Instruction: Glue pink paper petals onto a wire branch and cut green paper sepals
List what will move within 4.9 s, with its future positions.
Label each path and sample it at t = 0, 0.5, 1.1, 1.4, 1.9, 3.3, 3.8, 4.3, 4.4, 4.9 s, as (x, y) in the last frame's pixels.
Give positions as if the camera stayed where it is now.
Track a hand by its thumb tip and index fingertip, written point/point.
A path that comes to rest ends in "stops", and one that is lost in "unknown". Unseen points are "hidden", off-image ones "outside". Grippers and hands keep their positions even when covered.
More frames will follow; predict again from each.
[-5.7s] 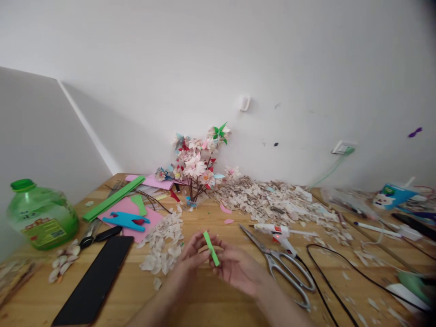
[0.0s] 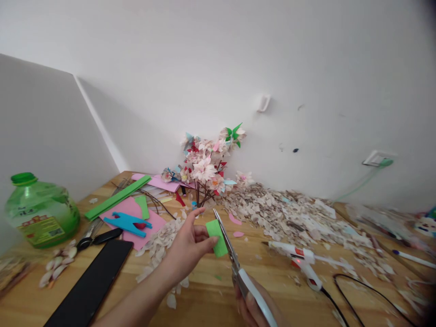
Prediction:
small green paper piece: (217, 238) (208, 228) (212, 270) (216, 295) (218, 301) (215, 293) (212, 301) (212, 293) (214, 291) (214, 295)
large silver scissors: (238, 271) (272, 280) (262, 273) stops
left hand: (221, 236)/(207, 211) (213, 227)/(201, 204) (216, 273)/(203, 235) (219, 301)/(210, 251) (215, 289)/(213, 270) (217, 277)/(210, 263) (215, 280)/(207, 265) (214, 272)/(202, 259) (215, 273)/(203, 259) (218, 279)/(207, 260)
right hand: (244, 292)/(231, 297) (288, 302)/(288, 300) (273, 282)/(269, 275) (215, 292)/(213, 281) (221, 289)/(217, 299) (214, 291)/(222, 300) (212, 297)/(218, 306) (215, 293)/(219, 304) (216, 290)/(220, 302) (216, 294)/(221, 302)

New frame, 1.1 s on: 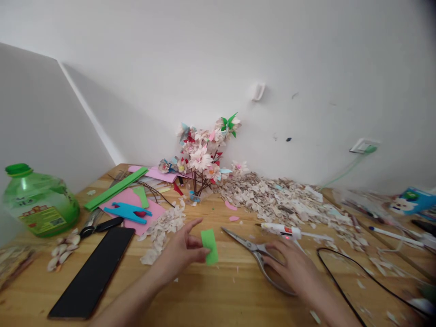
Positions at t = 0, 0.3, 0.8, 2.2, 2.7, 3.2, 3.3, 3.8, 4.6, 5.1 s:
small green paper piece: (210, 247) (214, 267) (216, 272) (212, 266) (210, 273) (211, 266) (212, 265) (212, 268) (213, 264) (217, 261)
left hand: (213, 249)/(201, 219) (216, 271)/(208, 233) (213, 263)/(211, 248) (215, 253)/(208, 242) (213, 256)/(205, 244) (212, 249)/(201, 239) (212, 250)/(201, 240) (215, 255)/(205, 241) (213, 253)/(202, 242) (212, 258)/(212, 239)
right hand: (264, 255)/(261, 250) (213, 264)/(211, 257) (218, 263)/(214, 270) (212, 264)/(219, 272) (210, 269)/(216, 277) (213, 265)/(217, 275) (213, 263)/(217, 273) (214, 267)/(218, 274) (216, 262)/(220, 269) (219, 258)/(216, 266)

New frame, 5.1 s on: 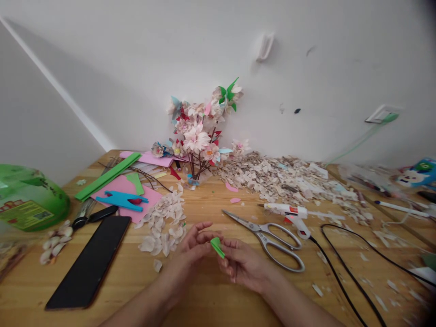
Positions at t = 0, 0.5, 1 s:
right hand: (219, 245)/(216, 251) (223, 244)/(222, 245) (219, 235)/(226, 247)

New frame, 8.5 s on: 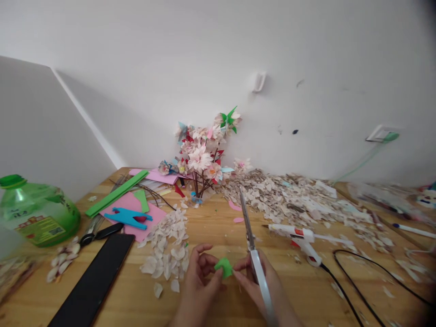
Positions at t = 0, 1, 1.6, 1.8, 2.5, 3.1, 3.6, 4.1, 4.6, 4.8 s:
small green paper piece: (223, 267) (208, 253) (194, 244) stops
large silver scissors: (253, 249) (248, 254) (235, 256) (235, 256) (235, 260) stops
left hand: (224, 266)/(210, 249) (210, 254)/(199, 238) (198, 243)/(185, 229) (199, 245)/(187, 229) stops
right hand: (234, 269)/(242, 265) (246, 271)/(251, 263) (240, 281)/(241, 248) (243, 280)/(241, 252) (243, 286)/(240, 264) (242, 288)/(241, 268) (242, 288)/(247, 275) (243, 290)/(247, 274) (244, 294)/(240, 265) (245, 292)/(239, 264)

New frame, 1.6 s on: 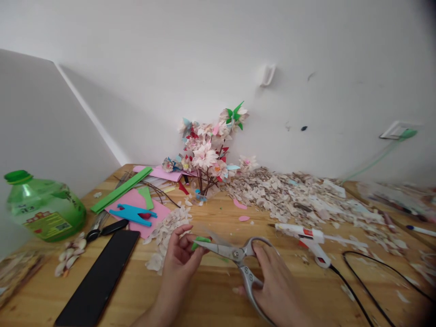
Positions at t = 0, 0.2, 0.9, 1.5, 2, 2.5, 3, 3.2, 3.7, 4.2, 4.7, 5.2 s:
right hand: (246, 280)/(247, 247) (249, 280)/(247, 250) (249, 286)/(246, 263) (249, 288)/(248, 268) (249, 287)/(253, 274) (249, 289)/(254, 273) (251, 294)/(246, 264) (251, 292)/(245, 263) (249, 296)/(243, 256) (246, 297)/(241, 259) (248, 292)/(243, 262) (250, 292)/(245, 266)

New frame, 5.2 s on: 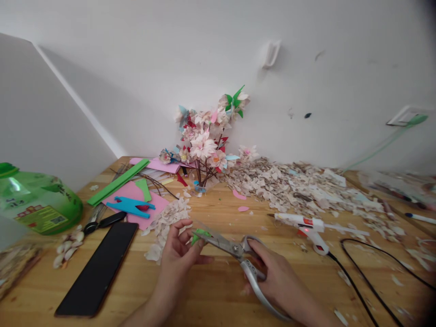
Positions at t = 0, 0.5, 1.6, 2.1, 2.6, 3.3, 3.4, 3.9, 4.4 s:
right hand: (248, 280)/(244, 255) (248, 282)/(245, 255) (250, 278)/(249, 258) (249, 277)/(251, 260) (249, 276)/(252, 259) (248, 277)/(253, 263) (247, 278)/(254, 264) (251, 278)/(252, 262) (249, 285)/(243, 255)

